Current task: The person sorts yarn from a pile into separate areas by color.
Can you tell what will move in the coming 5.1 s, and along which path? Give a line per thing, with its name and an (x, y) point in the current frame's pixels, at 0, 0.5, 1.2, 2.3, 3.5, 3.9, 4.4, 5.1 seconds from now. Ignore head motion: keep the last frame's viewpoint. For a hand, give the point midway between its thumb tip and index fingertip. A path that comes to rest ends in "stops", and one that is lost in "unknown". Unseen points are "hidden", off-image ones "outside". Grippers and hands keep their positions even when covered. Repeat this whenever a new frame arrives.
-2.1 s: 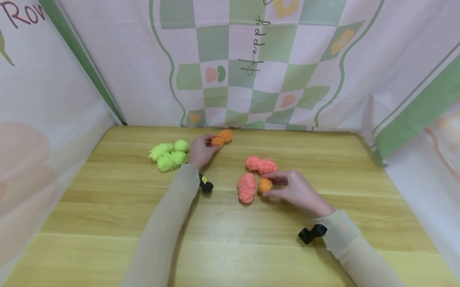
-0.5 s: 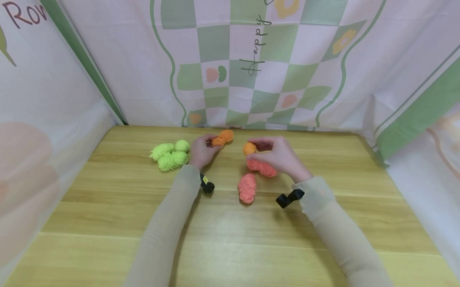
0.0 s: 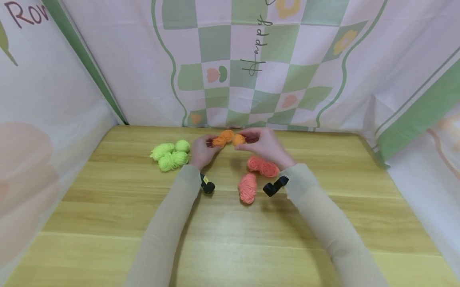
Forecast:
small orange yarn ball: (239, 140) (235, 137) (233, 145) stops
right hand: (246, 140) (242, 138) (240, 145) (247, 130) (268, 128) (275, 133) (280, 142) (280, 159)

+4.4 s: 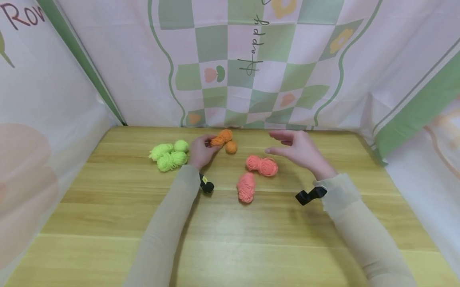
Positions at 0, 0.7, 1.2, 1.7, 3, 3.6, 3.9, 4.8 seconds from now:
coral pink two-lobed yarn skein: (262, 166) (262, 166) (262, 166) (261, 165) (262, 164) (273, 162) (278, 160) (293, 160)
right hand: (278, 141) (278, 158) (275, 166) (274, 167) (276, 167) (284, 164) (290, 163) (306, 163)

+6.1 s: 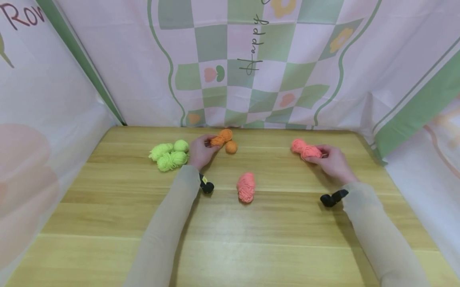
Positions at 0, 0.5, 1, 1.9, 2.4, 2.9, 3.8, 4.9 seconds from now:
coral pink oval yarn skein: (246, 187) (246, 187) (246, 187) (246, 187) (246, 187) (248, 189) (252, 186) (267, 159)
left hand: (228, 142) (229, 141) (226, 140) (237, 149) (248, 172) (257, 184) (263, 187) (275, 158)

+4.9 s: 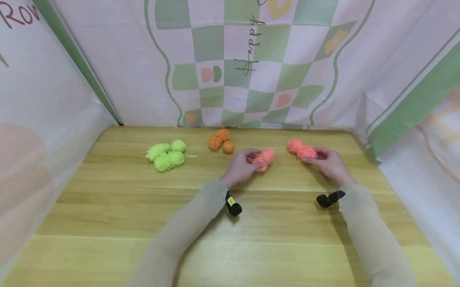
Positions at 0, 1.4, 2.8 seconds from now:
coral pink oval yarn skein: (264, 159) (276, 149) (291, 154)
left hand: (272, 158) (285, 148) unknown

